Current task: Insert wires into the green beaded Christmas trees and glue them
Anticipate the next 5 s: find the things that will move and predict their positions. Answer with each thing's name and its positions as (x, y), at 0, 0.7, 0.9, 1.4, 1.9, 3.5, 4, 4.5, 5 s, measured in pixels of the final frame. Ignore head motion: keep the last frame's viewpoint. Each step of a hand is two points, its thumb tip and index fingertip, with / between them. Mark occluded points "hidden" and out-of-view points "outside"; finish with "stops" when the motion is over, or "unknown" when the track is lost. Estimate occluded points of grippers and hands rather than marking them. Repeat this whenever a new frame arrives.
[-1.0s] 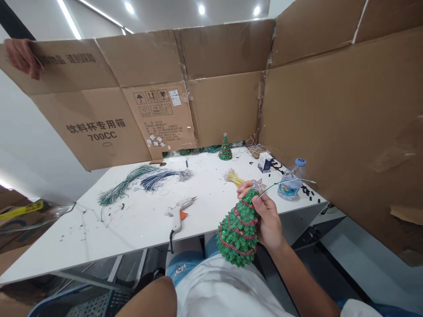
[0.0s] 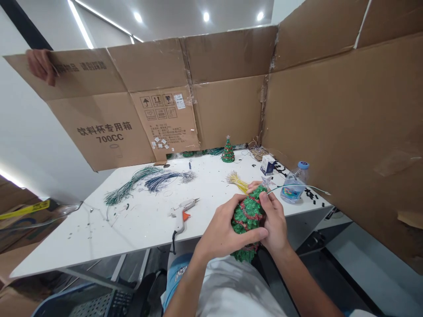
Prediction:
green beaded Christmas tree: (248, 220) (250, 250) (248, 253) (239, 237) (229, 246) (216, 242) (218, 240) (213, 234) (217, 238)
thin white-green LED wire: (297, 183) (319, 211) (321, 221) (317, 260) (296, 247) (287, 245) (285, 242) (280, 236) (287, 245)
left hand: (268, 233)/(256, 203) (275, 259)/(258, 229) (275, 261)/(258, 231) (264, 249)/(248, 221) (255, 259)/(236, 227) (237, 251)/(224, 224) (239, 248)/(224, 222) (230, 241)/(218, 219) (239, 246)/(225, 220)
right hand: (260, 191)/(252, 191) (263, 212)/(270, 213) (263, 216)/(272, 217) (251, 218)/(260, 217) (251, 224)/(255, 217) unknown

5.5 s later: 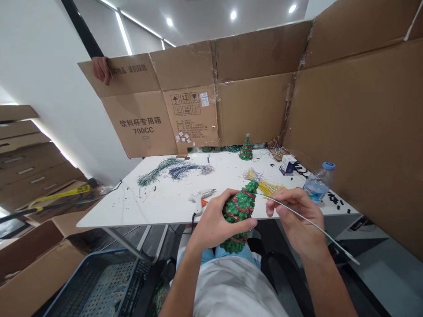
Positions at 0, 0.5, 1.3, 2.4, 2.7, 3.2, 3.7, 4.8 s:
green beaded Christmas tree: (239, 213) (243, 217) (245, 218) (246, 221) (244, 218) (243, 217) (242, 217) (241, 213)
thin white-green LED wire: (311, 222) (312, 215) (303, 209) (282, 201) (273, 202) (265, 200) (263, 198) (261, 196)
left hand: (260, 222)/(247, 200) (265, 227)/(251, 204) (267, 229)/(252, 205) (268, 235)/(253, 206) (266, 231)/(251, 204) (266, 229)/(251, 205) (264, 226)/(247, 203) (256, 224)/(243, 202)
right hand: (275, 207)/(278, 201) (270, 204)/(273, 200) (272, 202)/(276, 198) (273, 202)/(275, 204) (267, 203)/(270, 202) (264, 203)/(266, 201) (268, 204)/(266, 202) (267, 199)/(264, 201)

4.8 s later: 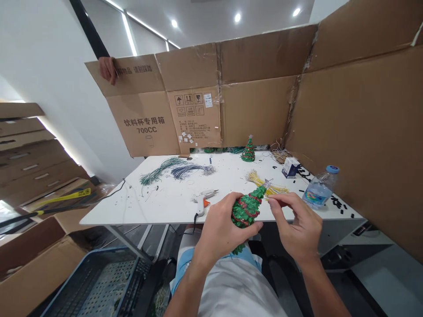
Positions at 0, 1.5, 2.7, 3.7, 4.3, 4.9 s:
thin white-green LED wire: (266, 197) (260, 198) (253, 199) (271, 203) (269, 210) (266, 205)
left hand: (261, 225)/(248, 203) (257, 221)/(245, 203) (238, 220)/(238, 210) (266, 230)/(257, 205) stops
right hand: (272, 201)/(270, 202) (262, 202)/(260, 204) (253, 200)/(257, 210) (272, 206)/(273, 206) (275, 210)/(272, 211) (270, 208)/(268, 209)

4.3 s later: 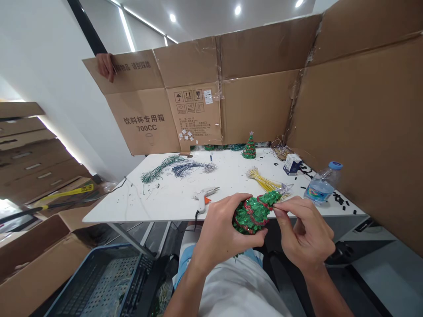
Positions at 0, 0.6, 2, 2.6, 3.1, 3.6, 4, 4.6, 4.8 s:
green beaded Christmas tree: (252, 216) (250, 214) (156, 214) (170, 212) (192, 201) (199, 204) (196, 205) (201, 208) (201, 208)
white hot glue gun with orange trigger: (204, 195) (204, 195) hidden (210, 192) (240, 199) (233, 202) (227, 205) stops
left hand: (263, 232)/(256, 203) (265, 230)/(257, 203) (158, 205)/(164, 191) (181, 204)/(177, 195) (204, 195)/(197, 190) (210, 199)/(203, 193) (209, 205)/(202, 194) (214, 211)/(207, 197) (214, 211)/(208, 197)

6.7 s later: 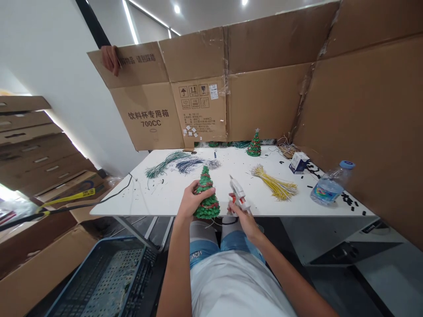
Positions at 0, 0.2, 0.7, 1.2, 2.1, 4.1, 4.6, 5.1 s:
green beaded Christmas tree: (206, 195) (198, 191) (196, 197) (201, 203) (236, 205) (240, 204) stops
white hot glue gun with orange trigger: (239, 195) (238, 190) (229, 191) (226, 194) hidden hidden hidden hidden
left hand: (216, 190)/(210, 187) (205, 183)/(202, 181) (201, 189)/(200, 182) (207, 198)/(207, 185) (242, 202)/(236, 177) (228, 195)/(229, 180) (223, 196)/(228, 182) (223, 196)/(228, 183)
right hand: (231, 202)/(229, 197) (231, 201)/(232, 194) (224, 198)/(227, 193) (231, 197)/(231, 197) (259, 201)/(234, 191) (254, 210)/(242, 196) unknown

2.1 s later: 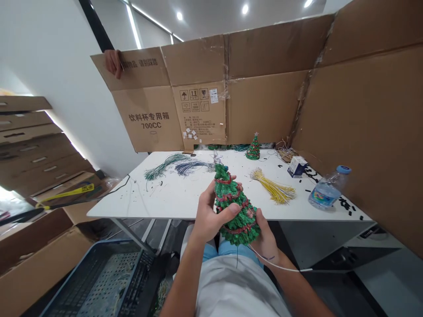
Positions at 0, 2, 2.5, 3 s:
left hand: (240, 205)/(234, 180) (226, 198)/(227, 184) (222, 199)/(226, 186) (221, 199)/(226, 187)
right hand: (257, 204)/(233, 195) (251, 214)/(241, 200) unknown

